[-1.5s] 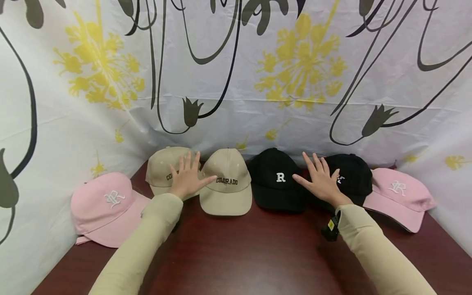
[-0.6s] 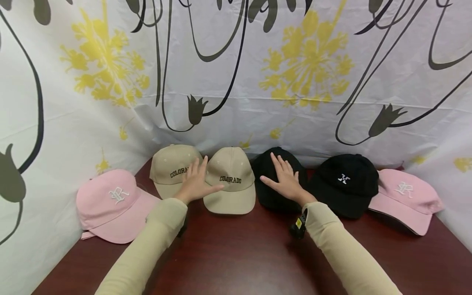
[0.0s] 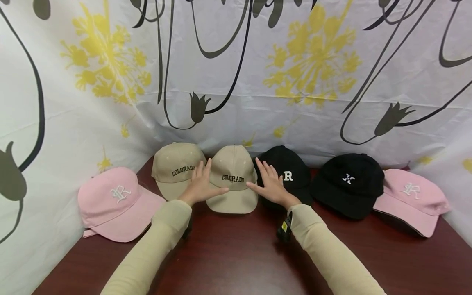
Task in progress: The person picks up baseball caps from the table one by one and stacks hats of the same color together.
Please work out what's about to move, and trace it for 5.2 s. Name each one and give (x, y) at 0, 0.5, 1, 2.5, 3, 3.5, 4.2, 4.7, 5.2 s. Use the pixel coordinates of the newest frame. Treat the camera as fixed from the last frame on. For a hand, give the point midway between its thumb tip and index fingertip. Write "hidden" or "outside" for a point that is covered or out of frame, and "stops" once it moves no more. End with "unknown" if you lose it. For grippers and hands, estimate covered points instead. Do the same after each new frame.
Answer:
beige Colorado cap: (232, 179) (232, 179) (232, 178) (232, 179) (235, 179) (240, 182) (250, 187) (256, 194) (260, 202)

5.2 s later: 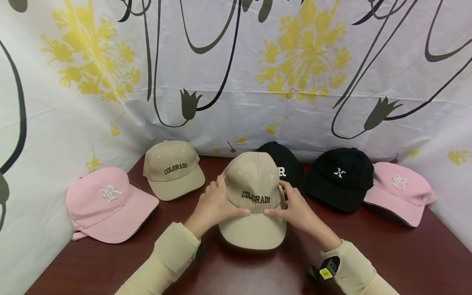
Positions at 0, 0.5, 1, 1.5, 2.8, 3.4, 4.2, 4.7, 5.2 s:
beige Colorado cap: (254, 198) (257, 206) (260, 217) (263, 229) (263, 241) stops
left hand: (241, 193) (243, 201) (246, 209) (248, 218) (248, 231) (245, 230) (231, 211) (220, 200) (203, 194)
right hand: (274, 195) (279, 202) (283, 213) (286, 222) (284, 238) (285, 238) (299, 217) (287, 200) (268, 185)

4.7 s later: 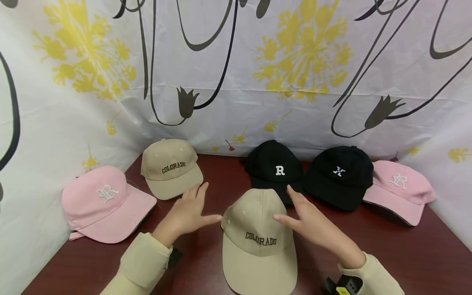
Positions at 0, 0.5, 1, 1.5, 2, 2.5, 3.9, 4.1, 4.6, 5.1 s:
left hand: (218, 199) (200, 194) (194, 188) (187, 184) (181, 183) (177, 183) (174, 177) (174, 177) (172, 174) (168, 171)
right hand: (285, 199) (265, 184) (248, 176) (236, 174) (221, 176) unknown

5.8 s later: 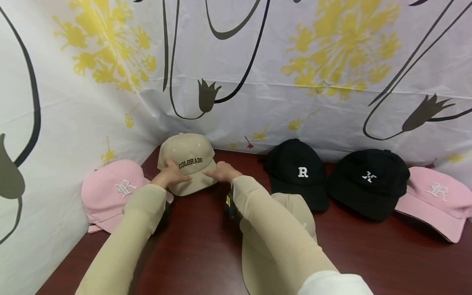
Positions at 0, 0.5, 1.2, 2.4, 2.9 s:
right hand: (214, 171) (214, 169) (213, 166) (215, 165) (217, 160)

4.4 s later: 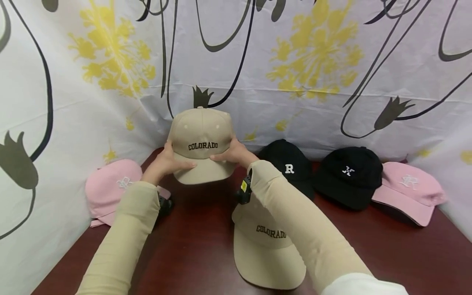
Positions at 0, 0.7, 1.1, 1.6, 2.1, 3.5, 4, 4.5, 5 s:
beige Colorado cap: hidden (222, 143) (231, 145) (239, 148) (250, 154) (278, 185) (281, 198) (279, 207) (279, 214)

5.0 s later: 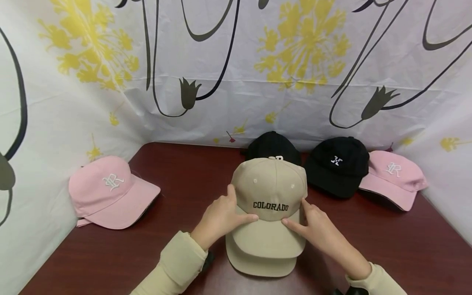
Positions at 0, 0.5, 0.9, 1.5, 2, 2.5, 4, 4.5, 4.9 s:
beige Colorado cap: (269, 207) (268, 213) (267, 219) (265, 224) stops
left hand: (249, 201) (248, 206) (247, 212) (246, 218) (245, 220) (242, 218) (228, 193) (217, 191) (208, 191)
right hand: (297, 207) (296, 214) (294, 220) (292, 226) (290, 228) (293, 226) (288, 187) (274, 180) (260, 178)

